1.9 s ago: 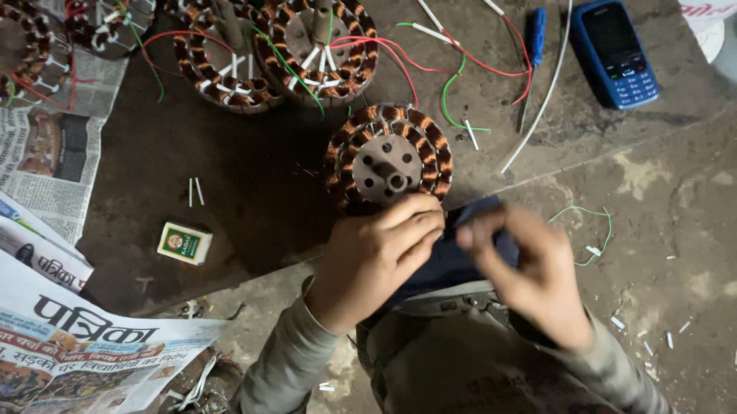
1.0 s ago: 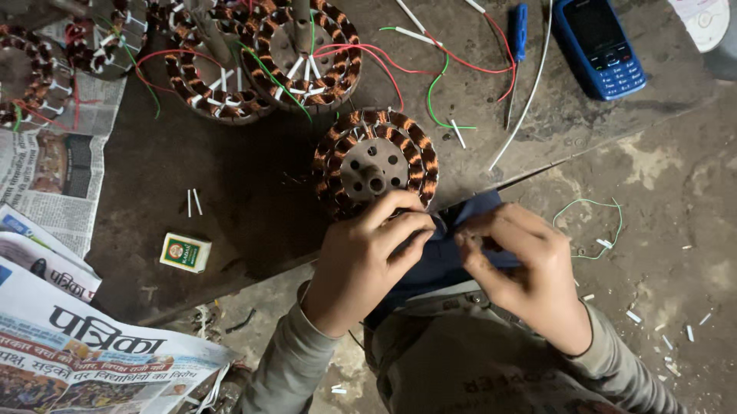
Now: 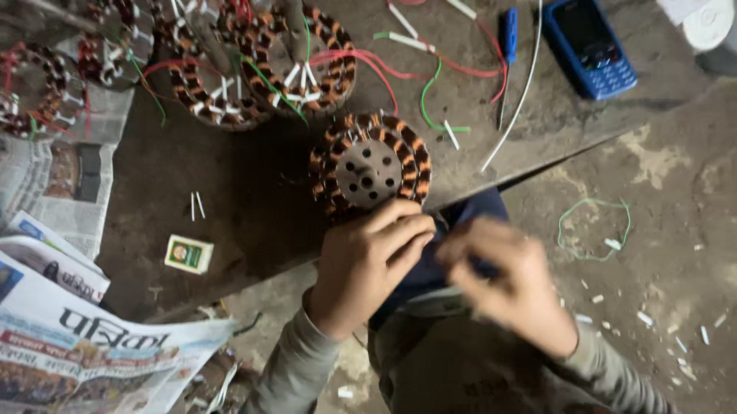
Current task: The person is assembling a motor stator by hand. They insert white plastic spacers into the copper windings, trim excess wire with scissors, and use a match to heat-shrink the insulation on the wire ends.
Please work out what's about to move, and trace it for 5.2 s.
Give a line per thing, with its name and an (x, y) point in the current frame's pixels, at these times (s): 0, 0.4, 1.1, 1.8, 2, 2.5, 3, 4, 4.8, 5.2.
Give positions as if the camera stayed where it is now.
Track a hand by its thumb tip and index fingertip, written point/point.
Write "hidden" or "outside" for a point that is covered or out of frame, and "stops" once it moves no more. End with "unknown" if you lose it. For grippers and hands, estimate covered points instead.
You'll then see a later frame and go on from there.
left hand: (427, 234)/(427, 225) (422, 232)/(422, 223) (421, 232)/(419, 222) (429, 239)/(430, 230) (433, 236)/(434, 227) (430, 234)/(426, 222) (430, 235)/(431, 223) (429, 243)/(427, 232) (417, 240)/(420, 227) (412, 238)/(416, 213)
right hand: (453, 265)/(454, 256) (464, 245)/(469, 230) (435, 246)/(430, 232) (459, 254)/(462, 248) (452, 263)/(456, 249) (454, 271)/(458, 256) (444, 264)/(444, 249) (448, 261)/(453, 250) (449, 249)/(460, 256) (448, 253)/(454, 239)

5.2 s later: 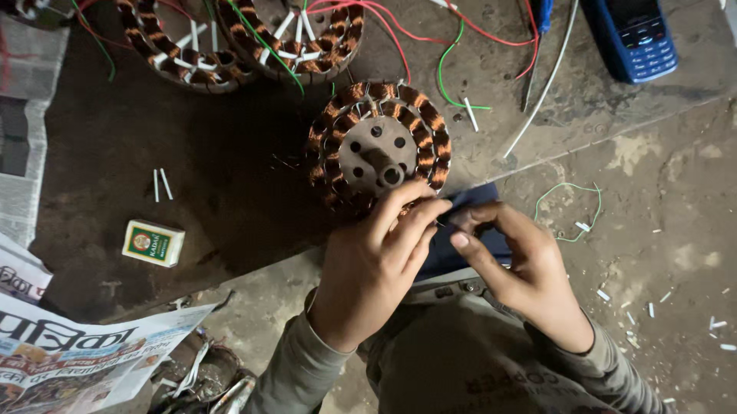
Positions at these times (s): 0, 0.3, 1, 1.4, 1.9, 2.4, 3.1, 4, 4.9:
left hand: (432, 230)/(441, 203) (430, 228)/(433, 210) (436, 233)/(434, 214) (434, 230)/(433, 213) (432, 228)/(434, 212) (432, 228)/(435, 215) (434, 235)/(437, 216) (436, 235)/(438, 219) (439, 241)/(439, 227)
right hand: (462, 241)/(469, 225) (462, 240)/(470, 229) (462, 231)/(471, 225) (461, 248)/(460, 234) (469, 236)/(466, 227) (464, 237)/(470, 231) (470, 249)/(477, 245) (456, 253)/(464, 243) (466, 240)/(476, 232)

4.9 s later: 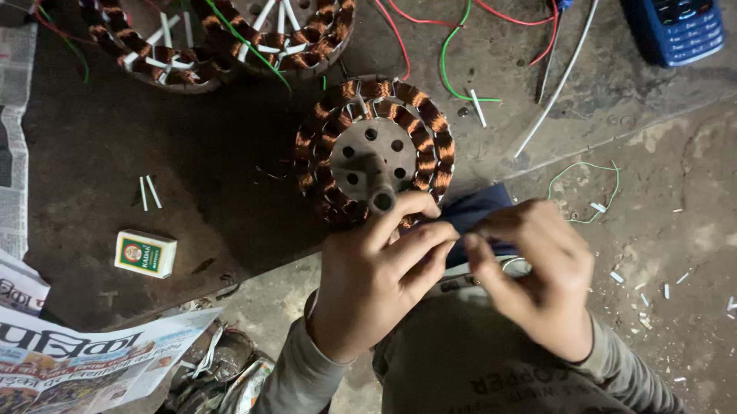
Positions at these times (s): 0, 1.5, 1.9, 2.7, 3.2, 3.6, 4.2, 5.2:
large metal scissors: (461, 283) (534, 291) (543, 304) (521, 292) (521, 293) (520, 292) (515, 287) (474, 265)
left hand: (447, 247)/(447, 233) (448, 244)/(443, 231) (450, 236)/(443, 221) (446, 235)/(439, 221) (451, 237)/(446, 223) (451, 234)/(449, 220) (449, 232)/(449, 219) (449, 224)/(452, 208)
right hand: (476, 243)/(488, 236) (555, 316)/(555, 309) (550, 352)/(562, 315) (527, 344)/(542, 313) (523, 344)/(538, 315) (520, 344)/(534, 318) (515, 332)/(541, 319) (538, 178)/(579, 184)

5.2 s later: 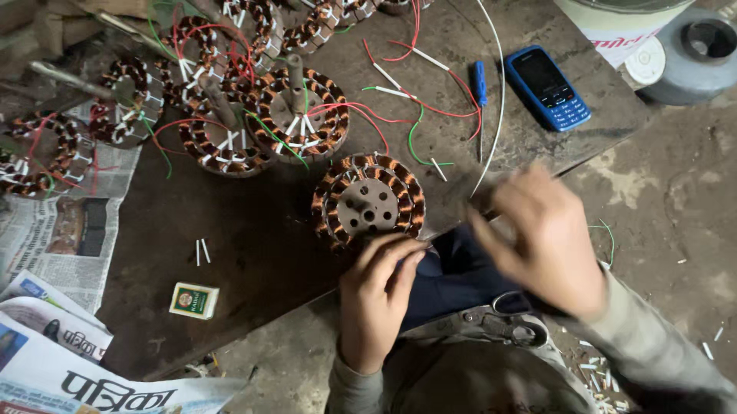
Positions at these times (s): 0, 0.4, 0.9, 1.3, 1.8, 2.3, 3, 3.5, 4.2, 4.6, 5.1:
short white insulation sleeve: (439, 169) (443, 203) (449, 247) (447, 249) (447, 251) (445, 251) (440, 249) (434, 241) (422, 243) (421, 243) (416, 240)
left hand: (415, 253)/(416, 242) (413, 251)/(412, 239) (419, 254)/(413, 242) (421, 253)/(415, 240) (424, 254)/(419, 240) (424, 256)/(419, 243) (411, 252)/(411, 237) (414, 253)/(410, 236) (402, 252)/(400, 235) (396, 250)/(396, 233) (397, 248)/(397, 232)
right hand: (477, 216)/(505, 215) (433, 183)/(445, 164) (468, 260)/(461, 243) (463, 259)/(457, 242) (462, 259)/(458, 239) (460, 259)/(455, 239) (455, 261)/(447, 239) (432, 252)/(435, 231) (423, 253)/(444, 235) (428, 250)/(446, 239) (427, 246)/(439, 235)

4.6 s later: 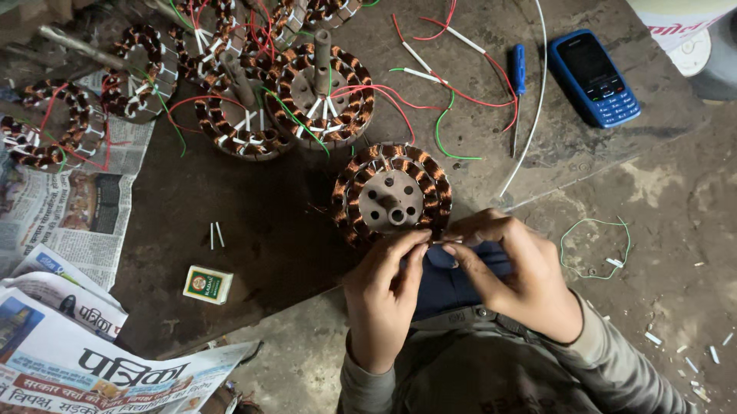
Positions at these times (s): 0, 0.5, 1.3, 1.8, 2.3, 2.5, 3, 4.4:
short white insulation sleeve: (446, 241) (440, 238) (430, 236) (424, 235) hidden hidden hidden hidden
left hand: (420, 247)/(422, 230) (422, 246)/(424, 228) (420, 246)/(416, 226) (417, 242)/(411, 231) (416, 243)/(408, 227) (414, 242)/(404, 226) (412, 243)/(397, 220) (443, 239)/(448, 220)
right hand: (454, 250)/(475, 240) (453, 246)/(468, 235) (444, 251)/(453, 232) (441, 254)/(442, 230) (445, 257)/(444, 234) (443, 256)/(442, 232) (450, 252)/(445, 233) (494, 224)/(509, 201)

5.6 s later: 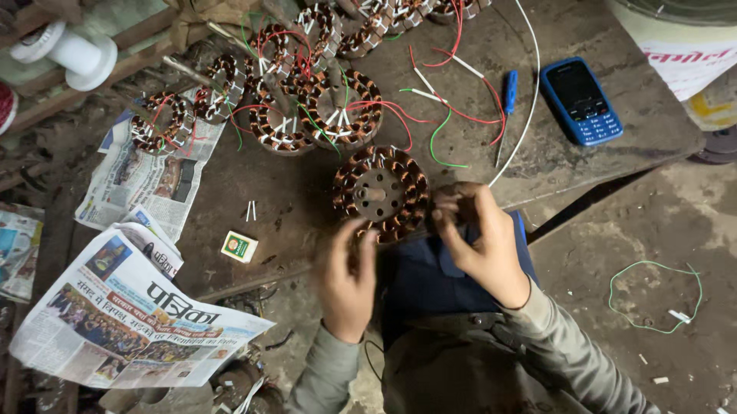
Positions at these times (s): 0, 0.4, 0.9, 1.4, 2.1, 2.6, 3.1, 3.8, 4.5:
left hand: (371, 229)/(359, 212) (373, 196)/(362, 186) (356, 192)/(348, 182) (359, 183)/(348, 170) (387, 263)/(364, 244) (388, 264)/(381, 257) (392, 272)/(387, 265) (384, 278)/(381, 266) (364, 248)/(356, 237)
right hand: (437, 215)/(451, 194) (428, 205)/(445, 187) (422, 209)/(435, 188) (423, 209)/(435, 187) (419, 211)/(431, 193) (421, 212)/(431, 195) (421, 214)/(430, 193) (403, 272)/(400, 263) (439, 281)/(441, 273)

